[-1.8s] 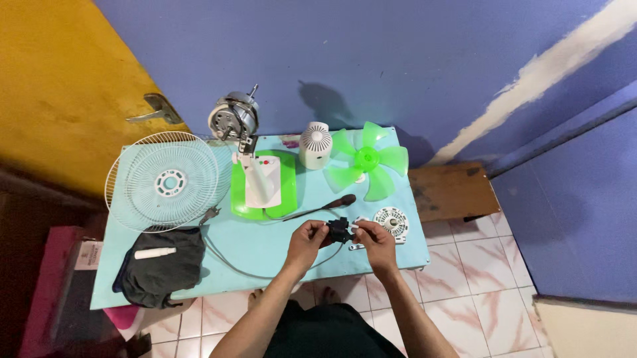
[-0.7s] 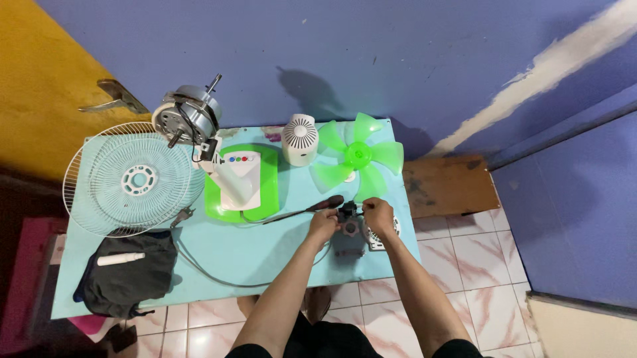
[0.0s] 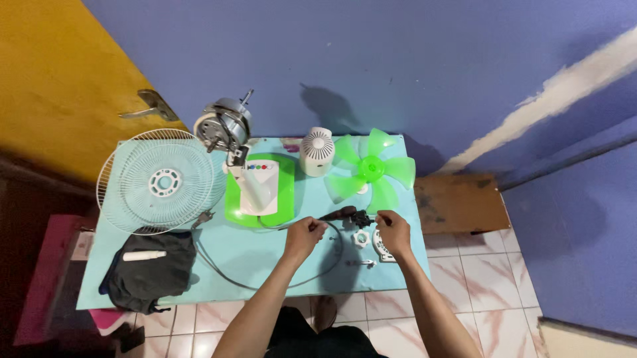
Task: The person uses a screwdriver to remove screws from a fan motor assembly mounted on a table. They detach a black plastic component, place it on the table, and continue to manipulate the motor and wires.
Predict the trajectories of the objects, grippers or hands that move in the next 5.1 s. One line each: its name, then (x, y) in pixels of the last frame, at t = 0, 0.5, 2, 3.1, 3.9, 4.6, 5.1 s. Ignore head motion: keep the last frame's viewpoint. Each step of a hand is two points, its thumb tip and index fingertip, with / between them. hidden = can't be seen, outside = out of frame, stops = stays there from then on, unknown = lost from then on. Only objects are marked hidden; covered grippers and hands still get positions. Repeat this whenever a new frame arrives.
left hand: (324, 225)/(323, 229) (265, 227)/(262, 222) (225, 147)/(220, 139) (225, 155)/(206, 126) (231, 155)/(215, 127) (211, 140)/(203, 120) (226, 144)/(218, 131)
right hand: (379, 217)/(379, 212) (330, 220)/(329, 217) (243, 151)/(254, 138) (221, 161)/(212, 152) (240, 151)/(241, 142) stops

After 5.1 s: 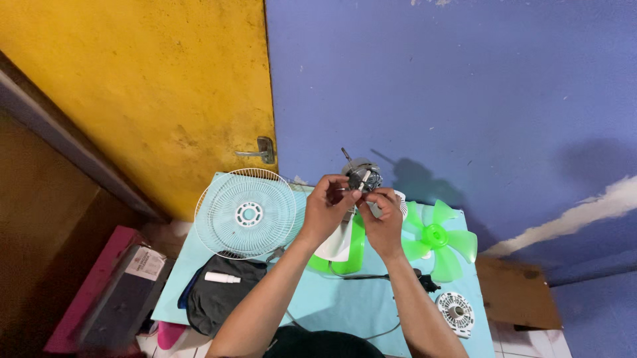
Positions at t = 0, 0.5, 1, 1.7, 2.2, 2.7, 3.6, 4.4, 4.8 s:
left hand: (355, 194)/(348, 182) (350, 190)/(351, 180) (353, 213)/(341, 192) (342, 209)/(334, 197) (335, 206)/(333, 209) (332, 201)/(338, 214) (336, 211)/(334, 217) (335, 218)/(337, 218) (335, 217)/(336, 221)
right hand: (359, 202)/(363, 199) (357, 204)/(363, 202) (379, 207)/(384, 202) (369, 212)/(370, 206) (356, 213)/(356, 215) (352, 215)/(353, 217) (350, 200)/(347, 194) (340, 202)/(344, 198) (337, 203)/(344, 200)

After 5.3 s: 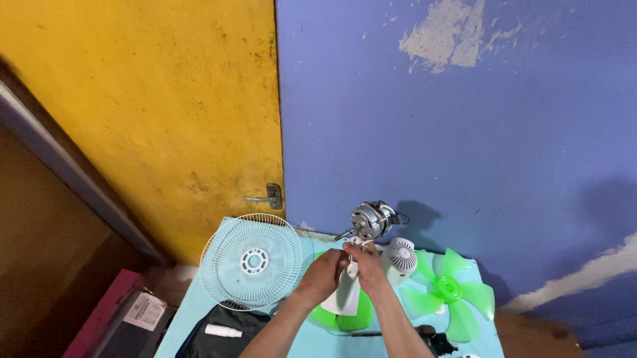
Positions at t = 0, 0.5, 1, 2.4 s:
left hand: (342, 261)/(342, 261) (340, 248)/(346, 262) (342, 242)/(346, 267) (344, 258)/(344, 256)

